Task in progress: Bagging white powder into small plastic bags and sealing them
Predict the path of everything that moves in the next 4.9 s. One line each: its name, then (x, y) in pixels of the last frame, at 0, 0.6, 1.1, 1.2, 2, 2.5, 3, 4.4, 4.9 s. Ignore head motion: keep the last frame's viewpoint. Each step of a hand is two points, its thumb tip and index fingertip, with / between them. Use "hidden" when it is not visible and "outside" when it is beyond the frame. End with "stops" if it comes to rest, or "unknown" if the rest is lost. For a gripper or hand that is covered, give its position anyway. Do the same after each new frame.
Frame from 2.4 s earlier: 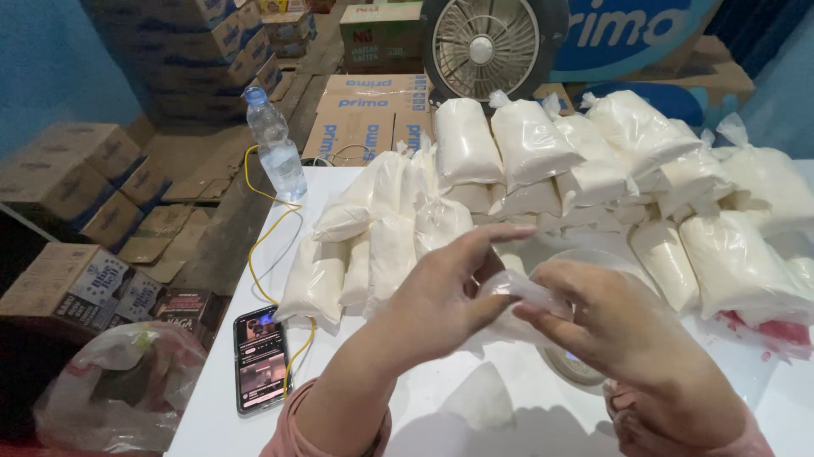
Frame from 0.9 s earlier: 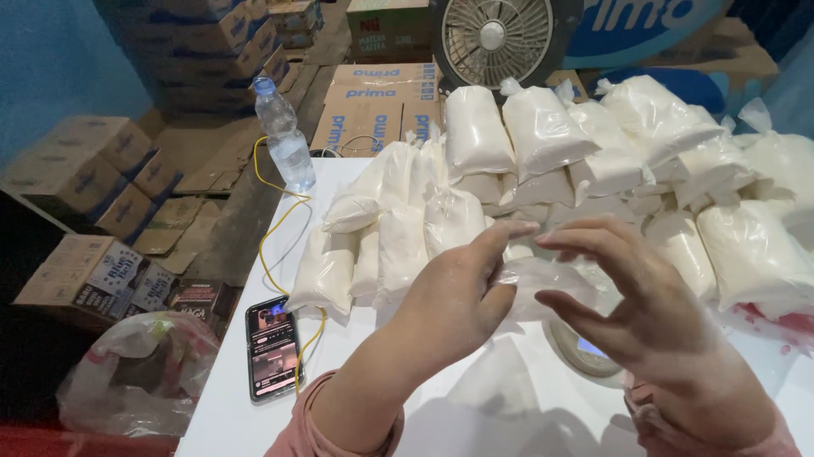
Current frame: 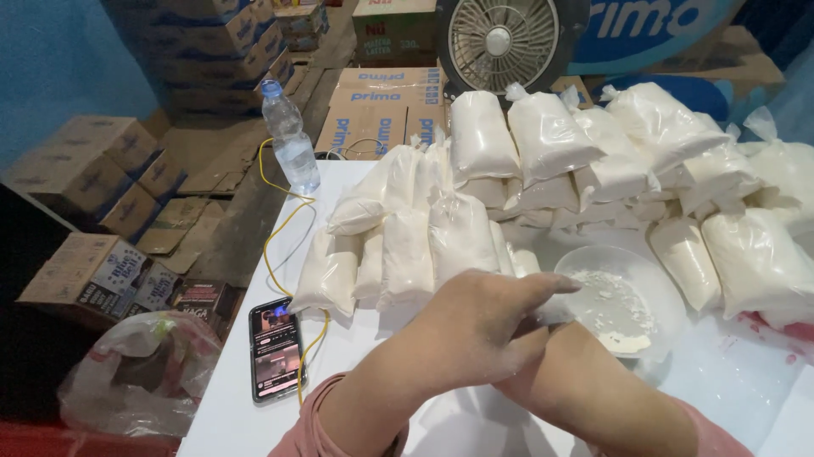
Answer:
small clear plastic bag: (532, 328) (550, 327) (528, 282) (535, 296) (557, 338) (542, 312) (554, 334) (530, 301) (531, 277)
left hand: (530, 332)/(572, 288) (534, 327)/(541, 326) (515, 284)/(521, 283) (534, 305)/(551, 294) (533, 375)/(565, 332) (518, 327)/(558, 303) (530, 354)/(566, 319) (528, 314)/(560, 280) (546, 299)/(548, 263)
right hand: (482, 377)/(495, 342) (481, 399)/(506, 365) (516, 330)/(508, 322) (517, 346)/(523, 349) (544, 415)/(521, 379) (541, 359)/(540, 349) (518, 408)/(510, 357) (547, 350)/(518, 285) (529, 356)/(528, 314)

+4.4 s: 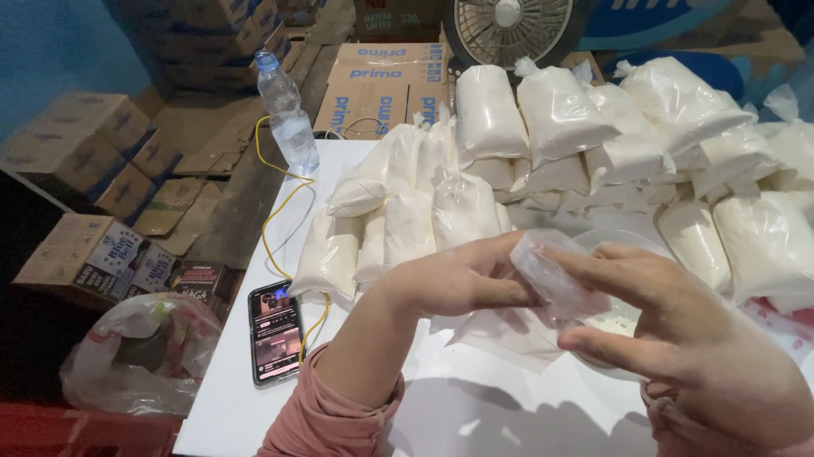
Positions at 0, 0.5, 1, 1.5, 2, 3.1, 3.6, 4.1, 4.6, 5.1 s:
small clear plastic bag: (541, 286) (542, 261) (551, 291) (544, 262) (567, 265) (561, 265) (552, 273) (561, 302) (557, 287) (532, 292)
left hand: (539, 300)/(572, 265) (559, 284)/(560, 246) (523, 288)/(564, 258) (521, 258)/(511, 214) (538, 290)/(551, 221) (524, 266)/(504, 270) (533, 262)/(504, 278) (556, 271)/(512, 284) (540, 275)/(515, 283) (522, 266)/(522, 274)
right hand: (558, 338)/(528, 269) (538, 343)/(537, 299) (560, 288)/(589, 246) (575, 271)/(569, 241) (590, 275)/(578, 233) (596, 264)/(581, 225) (570, 258)/(568, 236) (556, 274)/(571, 281) (571, 275)/(570, 253) (556, 326)/(550, 310)

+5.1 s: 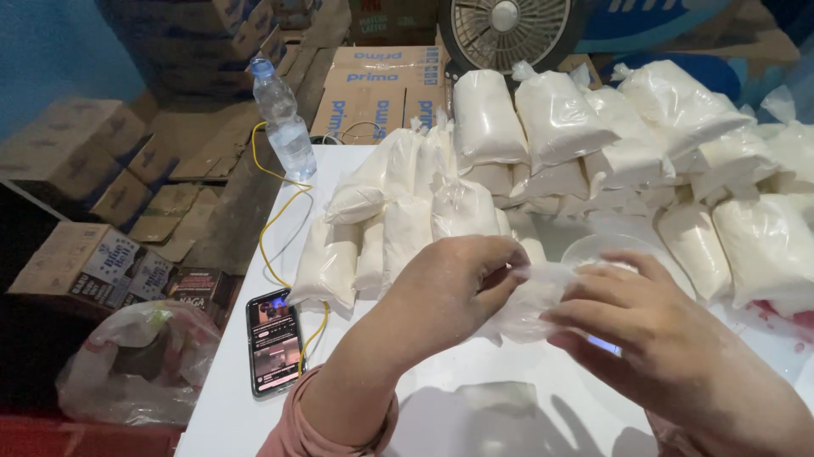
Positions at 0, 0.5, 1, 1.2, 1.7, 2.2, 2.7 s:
small clear plastic bag: (532, 302) (555, 321) (560, 333) (541, 329) (539, 285) (544, 304) (550, 307)
left hand: (521, 276)/(521, 284) (533, 319)/(487, 320) (530, 342)/(507, 343) (528, 339)/(507, 342) (520, 286)/(517, 294) (523, 316)/(526, 309) (525, 304)/(519, 313)
right hand: (556, 336)/(549, 320) (600, 339)/(605, 337) (593, 366)/(591, 362) (572, 364)/(564, 365) (549, 348)/(541, 318) (547, 325)/(553, 308) (544, 336)/(557, 300)

